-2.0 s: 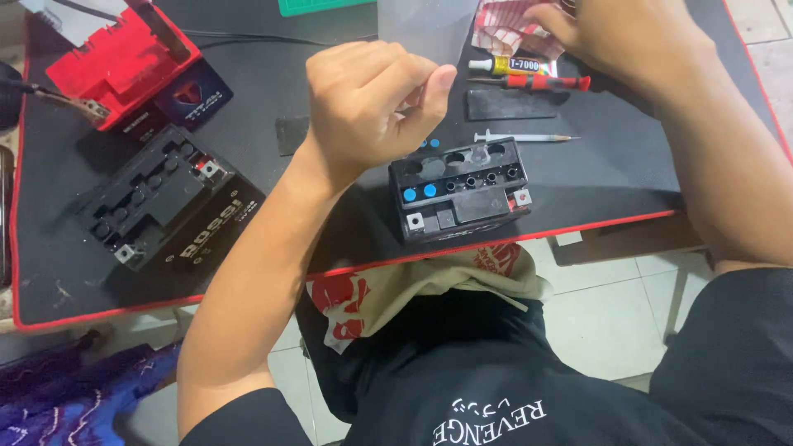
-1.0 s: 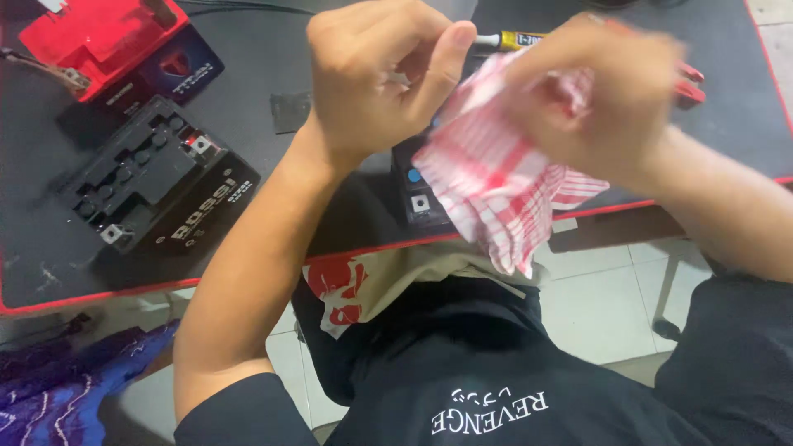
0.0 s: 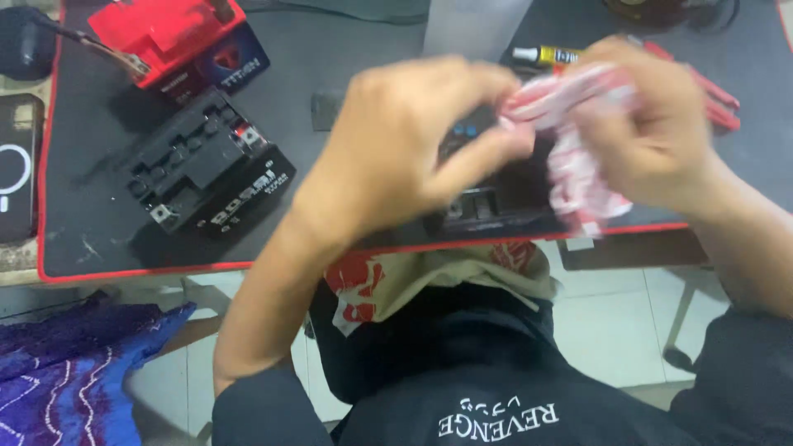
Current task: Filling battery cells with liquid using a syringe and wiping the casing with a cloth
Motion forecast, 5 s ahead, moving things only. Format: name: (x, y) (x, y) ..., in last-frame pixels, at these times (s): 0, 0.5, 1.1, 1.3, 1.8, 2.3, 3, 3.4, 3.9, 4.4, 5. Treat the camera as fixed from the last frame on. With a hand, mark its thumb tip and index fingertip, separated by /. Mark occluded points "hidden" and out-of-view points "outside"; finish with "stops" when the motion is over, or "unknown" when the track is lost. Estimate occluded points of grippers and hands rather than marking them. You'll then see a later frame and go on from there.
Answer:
red and white checkered cloth: (576, 136) (572, 194) (577, 211) (587, 203) (593, 208) (592, 205) (613, 188) (590, 201) (588, 209) (608, 190) (614, 186)
black Rossi battery: (208, 171) (208, 171) (208, 171) (208, 171) (208, 171) (208, 171) (208, 171) (208, 171) (208, 171) (255, 151) (373, 17)
left hand: (526, 138)/(511, 93) (514, 225)/(478, 131) (511, 229)/(475, 131) (509, 230)/(475, 133) (512, 231)/(477, 131) (514, 230)/(477, 130) (514, 228)/(478, 132) (516, 229)/(479, 132) (232, 238)/(69, 200) (285, 190)/(181, 144) (373, 71)/outside
right hand: (573, 107)/(556, 108) (531, 171)/(531, 160) (517, 175)/(523, 169) (529, 178)/(518, 164) (554, 171)/(545, 166) (563, 183)/(545, 176) (570, 164)/(561, 165) (553, 186)/(549, 169) (543, 180)/(547, 174) (559, 135)/(541, 146) (562, 137)/(544, 148)

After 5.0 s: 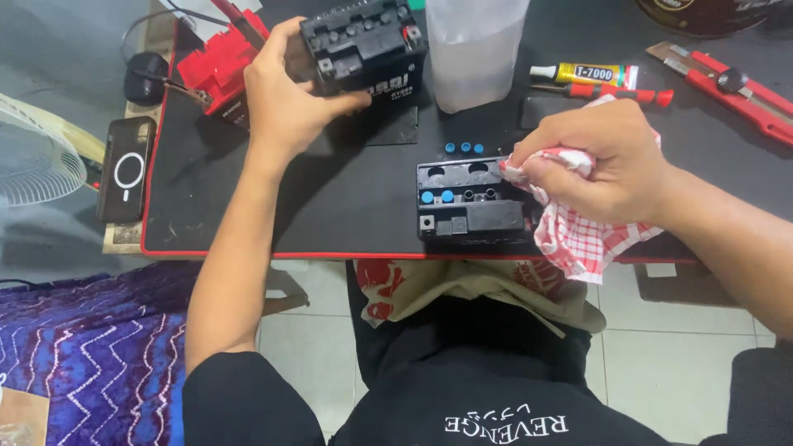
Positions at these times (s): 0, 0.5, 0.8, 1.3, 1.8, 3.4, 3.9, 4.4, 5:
red and white checkered cloth: (585, 211) (577, 209) (596, 172) (551, 163) (532, 226) (559, 346) (560, 334) (524, 308) (508, 270)
black Rossi battery: (365, 52) (357, 67) (359, 77) stops
left hand: (371, 96)/(319, 24) (362, 93)/(306, 21) (359, 81)/(266, 24) (319, 88)/(278, 55) (336, 97)/(312, 67) (412, 354)/(433, 306) (470, 334)/(512, 317) (457, 314)/(438, 309) (485, 318)/(445, 321)
right hand: (529, 159)/(517, 169) (547, 150)/(535, 153) (618, 86)/(608, 112) (543, 196)/(516, 190) (516, 171)/(501, 179) (702, 331)/(680, 290) (639, 335)/(614, 304) (719, 266)/(707, 254) (511, 224)/(531, 184)

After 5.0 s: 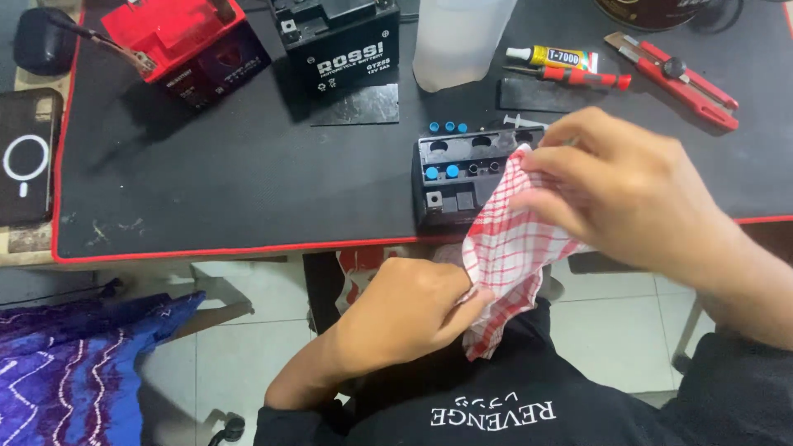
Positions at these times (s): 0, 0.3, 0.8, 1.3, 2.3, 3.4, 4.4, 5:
red and white checkered cloth: (511, 248) (521, 249) (497, 234) (487, 232) (483, 241) (495, 242) (517, 231) (514, 235)
left hand: (488, 298)/(443, 307) (497, 318)/(439, 316) (430, 215)/(396, 250) (410, 209)/(385, 239) (443, 261)/(420, 272) (461, 258)/(433, 272) (486, 272)/(457, 284) (485, 288)/(443, 295)
right hand: (514, 201)/(531, 161) (524, 232)/(533, 164) (497, 210)/(529, 159) (492, 224)/(516, 163) (468, 225)/(490, 169) (485, 218)/(485, 165) (517, 225)/(512, 162) (521, 222)/(535, 156)

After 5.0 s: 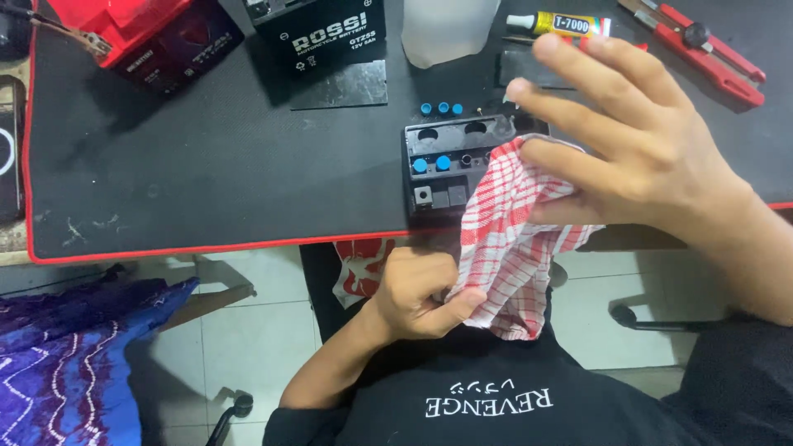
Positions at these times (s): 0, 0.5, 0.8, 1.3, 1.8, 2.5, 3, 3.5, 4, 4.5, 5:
red and white checkered cloth: (511, 235) (521, 244) (537, 270) (552, 259) (623, 290) (529, 179) (662, 286) (486, 186) (601, 210) (503, 283) (461, 197)
black battery with blue cell caps: (454, 170) (454, 170) (454, 170) (454, 170) (477, 180) (461, 192) (483, 192) (459, 193) (488, 189) (464, 181) (475, 185)
left hand: (480, 292)/(436, 297) (467, 290)/(441, 297) (467, 269)/(471, 263) (550, 326)/(529, 281) (462, 224)/(406, 118) (473, 205)/(431, 130) (472, 201)/(434, 132) (473, 204)/(426, 126) (468, 203)/(427, 126) (454, 188)/(426, 129) (459, 198)/(427, 130)
right hand: (518, 224)/(535, 149) (563, 208)/(570, 195) (588, 265)/(624, 265) (591, 321)/(582, 304) (775, 255)/(709, 238) (515, 159)/(498, 156) (637, 261)/(623, 250) (516, 203)/(477, 162) (591, 229)/(546, 191) (575, 229)/(545, 204) (492, 251)/(462, 187)

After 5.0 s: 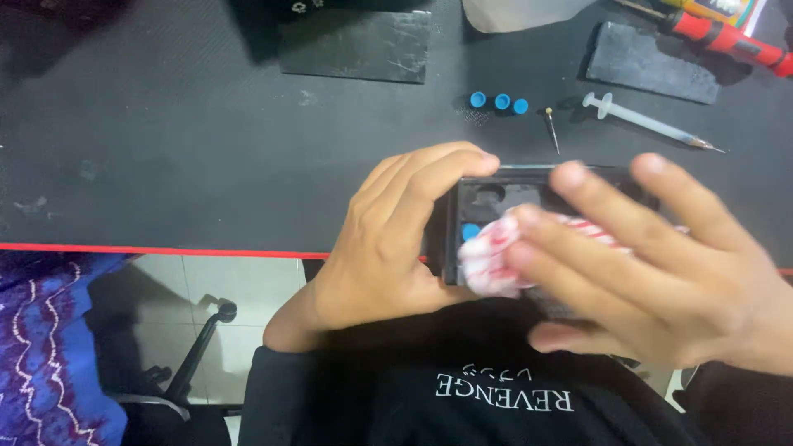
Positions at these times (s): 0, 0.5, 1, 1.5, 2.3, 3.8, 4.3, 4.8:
red and white checkered cloth: (508, 254) (465, 234) (599, 318) (582, 297) (604, 320) (81, 228) (131, 190) (131, 190)
black battery with blue cell caps: (520, 217) (499, 236) (541, 243) (548, 252) (555, 267) stops
thin plastic syringe: (647, 123) (647, 123) (647, 123) (647, 123) (647, 123) (601, 102) (726, 70) (664, 161)
left hand: (511, 273)/(483, 164) (522, 302)/(478, 164) (522, 306)/(479, 166) (521, 306)/(479, 170) (525, 310)/(487, 173) (172, 176)/(179, 179) (112, 169)/outside unknown
right hand: (537, 339)/(513, 243) (502, 386)/(468, 212) (583, 313)/(578, 207) (602, 284)/(634, 244) (642, 346)/(695, 232) (642, 150)/(640, 117) (771, 141)/outside (717, 191)/outside

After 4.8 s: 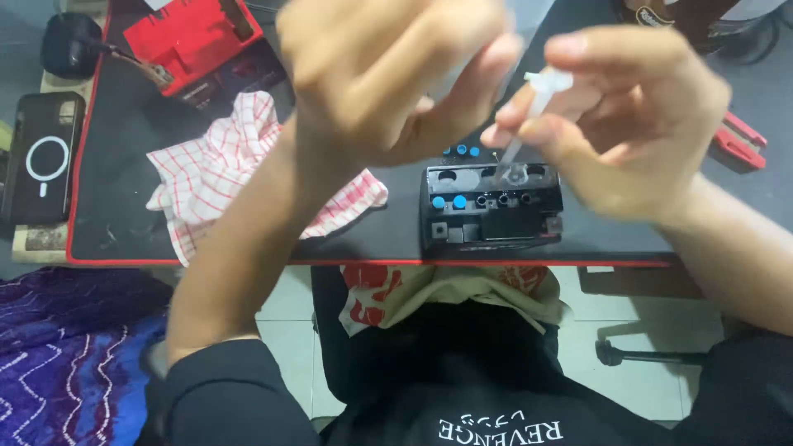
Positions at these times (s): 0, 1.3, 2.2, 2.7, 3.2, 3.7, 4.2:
thin plastic syringe: (527, 121) (498, 182) (510, 157) (524, 147) (512, 145) (508, 139) (509, 135)
left hand: (477, 58)/(476, 55) (484, 208)/(486, 177) (493, 217)/(483, 192) (483, 228)/(497, 176) (445, 31)/(405, 79) (501, 112)/(467, 116) (507, 140)/(481, 133)
right hand: (528, 106)/(569, 59) (496, 194)/(520, 160) (545, 135)/(597, 94) unknown

